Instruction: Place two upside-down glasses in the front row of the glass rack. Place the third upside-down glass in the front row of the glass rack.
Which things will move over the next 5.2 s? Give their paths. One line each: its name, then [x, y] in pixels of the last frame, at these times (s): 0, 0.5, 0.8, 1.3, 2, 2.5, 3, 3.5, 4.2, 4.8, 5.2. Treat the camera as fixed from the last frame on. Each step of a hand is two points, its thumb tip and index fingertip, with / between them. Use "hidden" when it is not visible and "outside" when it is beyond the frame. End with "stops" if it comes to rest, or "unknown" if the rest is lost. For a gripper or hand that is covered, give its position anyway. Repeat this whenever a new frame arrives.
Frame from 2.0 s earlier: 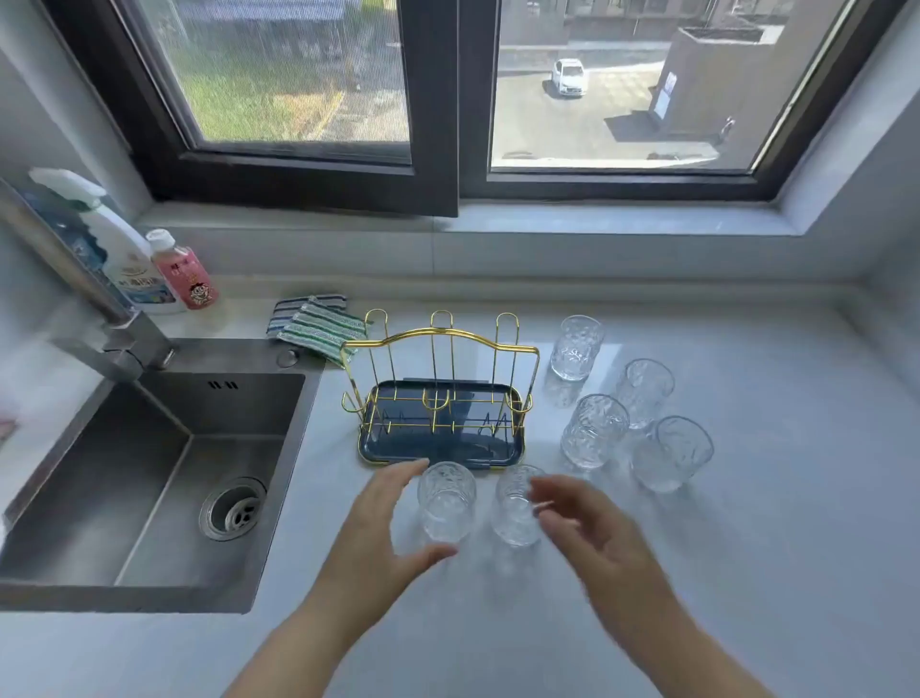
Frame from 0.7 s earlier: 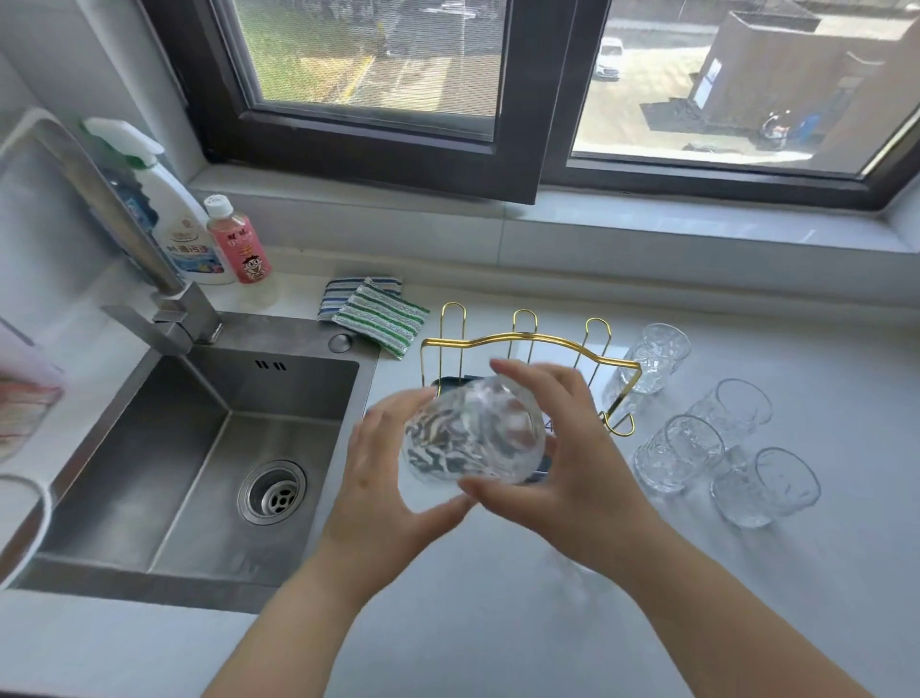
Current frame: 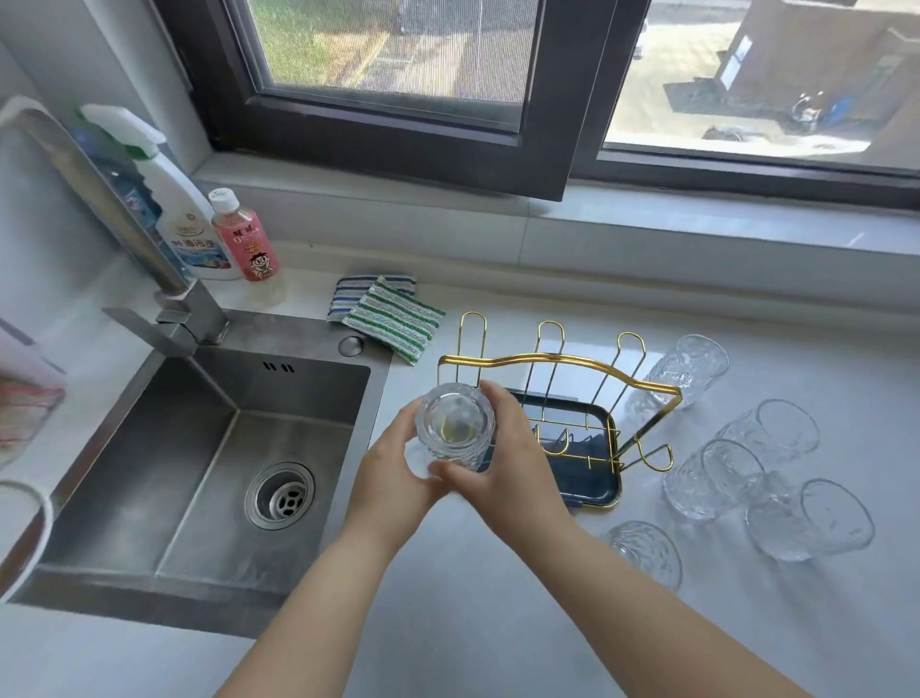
clear patterned glass: [643, 558] [643, 558] [643, 558] [640, 565] [659, 534] [605, 443] [552, 431] [549, 438] [537, 449] stops
left hand: [469, 469]/[453, 406] [477, 480]/[432, 397] [484, 539]/[444, 499] [653, 616]/[636, 502] [700, 606]/[645, 487] [600, 502]/[552, 395] [548, 455]/[527, 377] [545, 451]/[527, 386] [693, 584]/[693, 524] [749, 512]/[696, 425] [794, 522]/[753, 443]
right hand: [432, 464]/[478, 377] [437, 471]/[492, 380] [500, 552]/[535, 458] [647, 622]/[682, 543] [712, 588]/[659, 496] [587, 499]/[617, 376] [526, 471]/[563, 379] [521, 475]/[561, 389] [667, 525]/[706, 476] [798, 571]/[822, 534] [743, 542]/[766, 458]

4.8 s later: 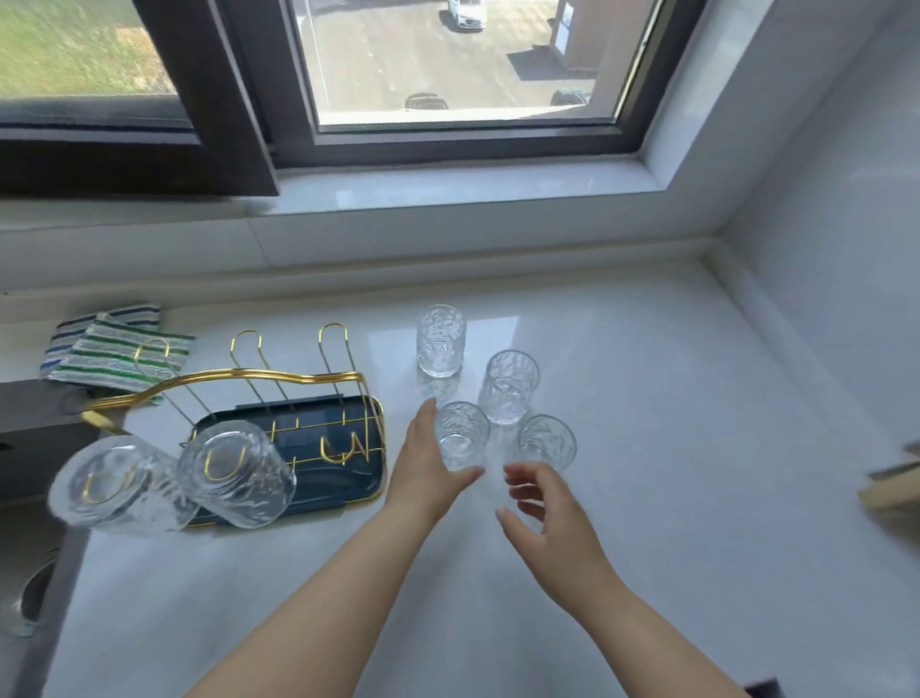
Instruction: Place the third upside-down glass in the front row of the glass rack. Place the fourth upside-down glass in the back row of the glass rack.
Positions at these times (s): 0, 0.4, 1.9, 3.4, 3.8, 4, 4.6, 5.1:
clear patterned glass: [460, 435] [444, 442] [347, 433] [341, 453] stops
clear patterned glass: [543, 446] [543, 446] [543, 446] [543, 446] [543, 446] [541, 451] [538, 426] [429, 370]
left hand: [483, 463]/[434, 395] [475, 471]/[437, 407] [355, 464]/[303, 394] [521, 556]/[519, 455] [545, 485]/[509, 410] [553, 485]/[535, 413] [563, 465]/[531, 394] [433, 405]/[389, 302]
right hand: [496, 511]/[500, 475] [448, 501]/[469, 414] [318, 494]/[335, 394] [493, 476]/[512, 426] [549, 491]/[582, 429] [540, 486]/[558, 426] [572, 462]/[553, 393] [423, 394]/[432, 282]

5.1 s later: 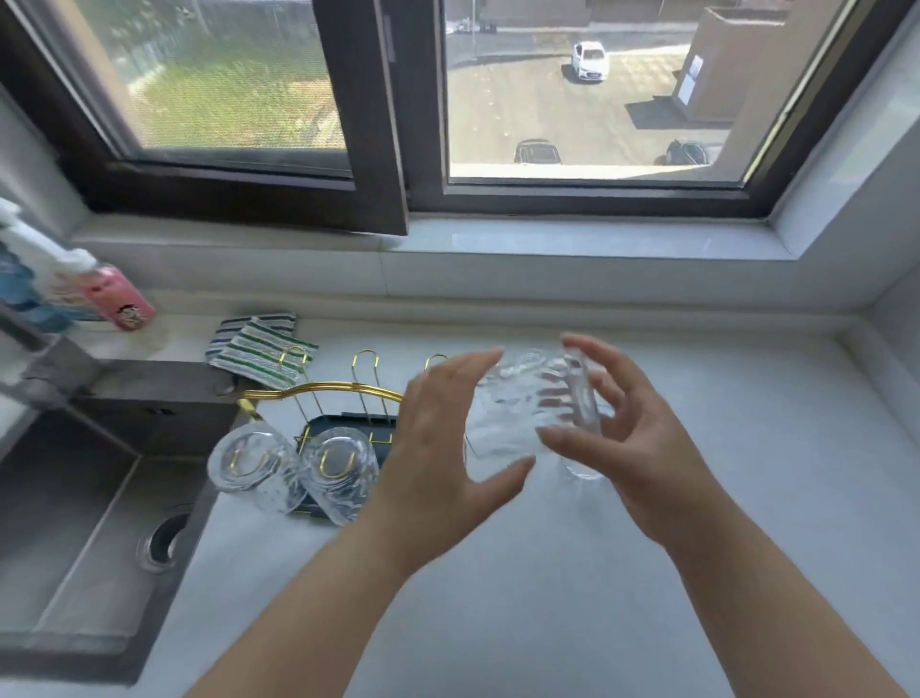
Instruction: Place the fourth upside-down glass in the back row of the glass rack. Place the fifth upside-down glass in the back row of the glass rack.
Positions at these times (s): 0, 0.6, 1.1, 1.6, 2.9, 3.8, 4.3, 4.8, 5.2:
clear patterned glass: [532, 417] [448, 336] [433, 365] [435, 370] stops
clear patterned glass: [600, 434] [600, 434] [600, 434] [600, 434] [604, 435] [446, 371] [346, 329] [356, 360] [362, 361]
left hand: [533, 451]/[505, 350] [447, 372]/[432, 326] [437, 399]/[420, 353] [430, 400]/[423, 350] [613, 463]/[592, 406] [439, 408]/[409, 324] [355, 367]/[351, 294] [355, 379]/[357, 304] [351, 382]/[353, 306]
right hand: [528, 440]/[547, 337] [426, 371]/[450, 299] [412, 395]/[431, 328] [424, 401]/[435, 324] [586, 469]/[602, 415] [441, 387]/[450, 312] [341, 366]/[350, 292] [355, 394]/[356, 329] [362, 390]/[361, 316]

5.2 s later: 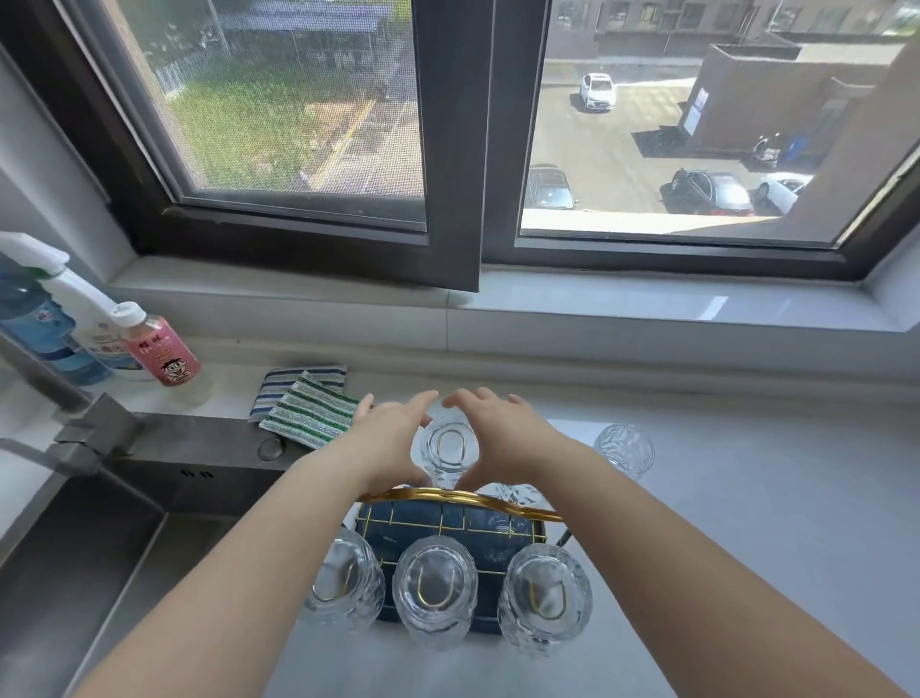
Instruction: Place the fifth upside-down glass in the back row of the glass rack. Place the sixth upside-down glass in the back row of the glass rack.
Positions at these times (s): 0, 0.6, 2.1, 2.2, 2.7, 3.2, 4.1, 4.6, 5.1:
clear patterned glass: [622, 452] [622, 452] [672, 461] [600, 462] [338, 409] [352, 438] [362, 442] stops
left hand: [439, 473]/[436, 381] [715, 520]/[634, 455] [705, 494]/[618, 409] [611, 500]/[536, 402] [364, 462]/[354, 364] [358, 476]/[358, 402] [369, 479]/[372, 410] [371, 485]/[368, 403] [380, 484]/[373, 412]
right hand: [453, 486]/[445, 393] [703, 533]/[719, 474] [710, 512]/[642, 395] [622, 518]/[587, 380] [330, 453]/[331, 346] [352, 477]/[343, 392] [362, 486]/[363, 401] [391, 463]/[394, 372] [368, 473]/[381, 401]

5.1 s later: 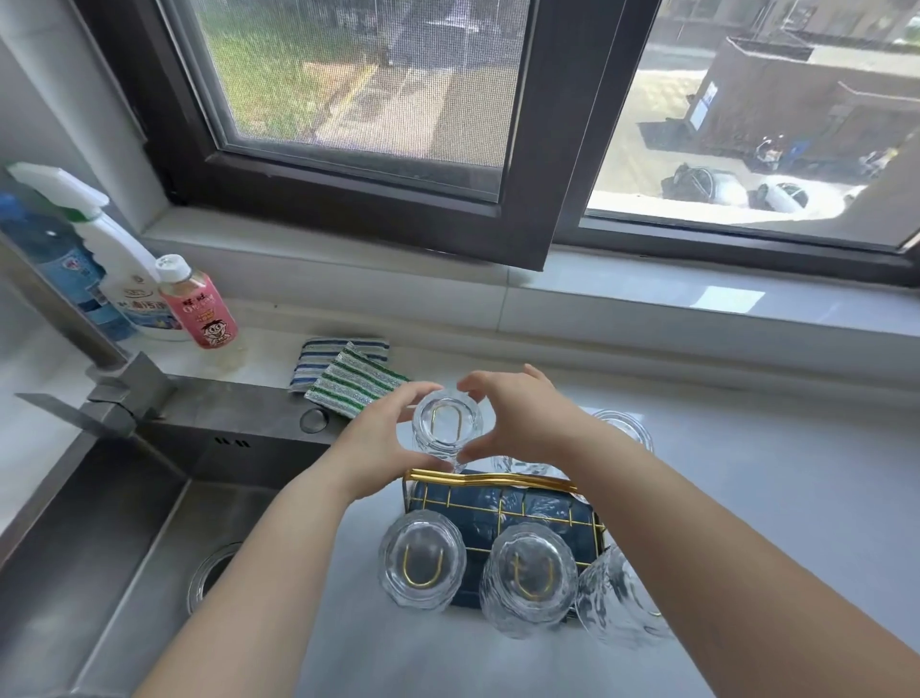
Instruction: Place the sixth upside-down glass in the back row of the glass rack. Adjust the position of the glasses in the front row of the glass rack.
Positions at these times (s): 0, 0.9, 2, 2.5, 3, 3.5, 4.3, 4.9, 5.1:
clear patterned glass: [618, 436] [618, 436] [618, 436] [648, 448] [630, 446] [610, 453] stops
left hand: [460, 467]/[448, 390] [468, 443]/[457, 351] [526, 464]/[537, 390] [612, 486]/[618, 396] [609, 479]/[614, 403] [564, 440]/[574, 362] [446, 618]/[427, 516] [447, 625]/[432, 521] [450, 636]/[426, 502]
right hand: [450, 454]/[456, 379] [550, 457]/[551, 373] [538, 465]/[538, 385] [620, 495]/[631, 406] [610, 485]/[627, 404] [648, 481]/[659, 403] [404, 620]/[427, 480] [412, 616]/[432, 483] [443, 631]/[458, 481]

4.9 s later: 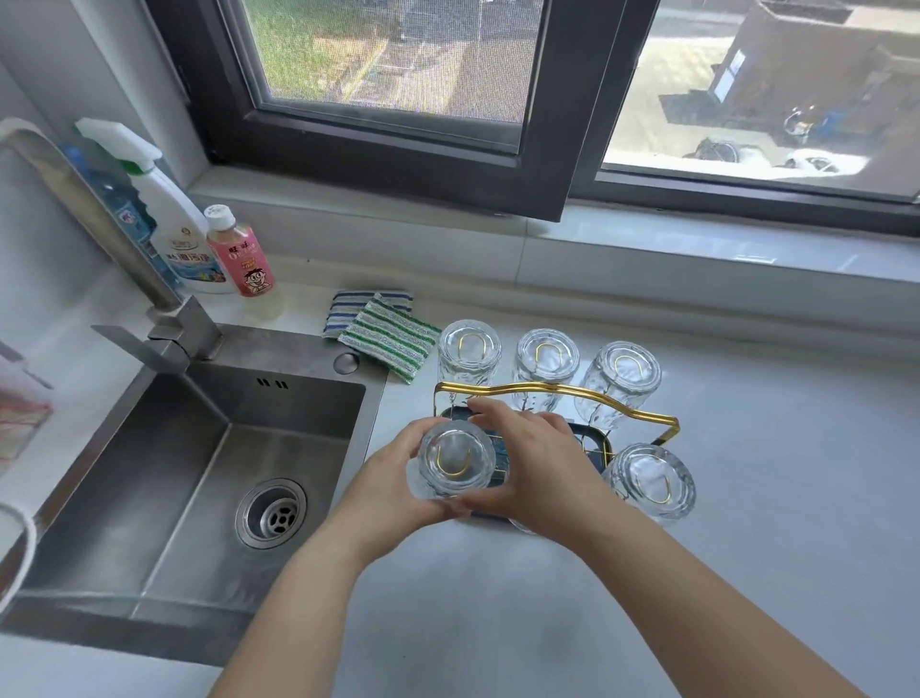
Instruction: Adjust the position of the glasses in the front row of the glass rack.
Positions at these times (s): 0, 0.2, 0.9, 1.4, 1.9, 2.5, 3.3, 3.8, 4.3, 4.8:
clear patterned glass: [535, 482] [535, 482] [550, 477] [548, 478] [541, 465] [533, 450] [533, 450] [552, 479] stops
left hand: [474, 509]/[460, 426] [477, 515]/[455, 410] [547, 498]/[538, 425] [552, 496]/[554, 414] [654, 523]/[660, 404] [658, 516]/[655, 432] [607, 505]/[604, 389] [557, 501]/[548, 407] stops
right hand: [445, 494]/[461, 390] [472, 505]/[484, 387] [539, 501]/[560, 384] [539, 504]/[562, 383] [661, 537]/[688, 441] [637, 532]/[671, 435] [643, 522]/[679, 423] [548, 500]/[565, 388] [542, 501]/[560, 389] [545, 500]/[559, 392]

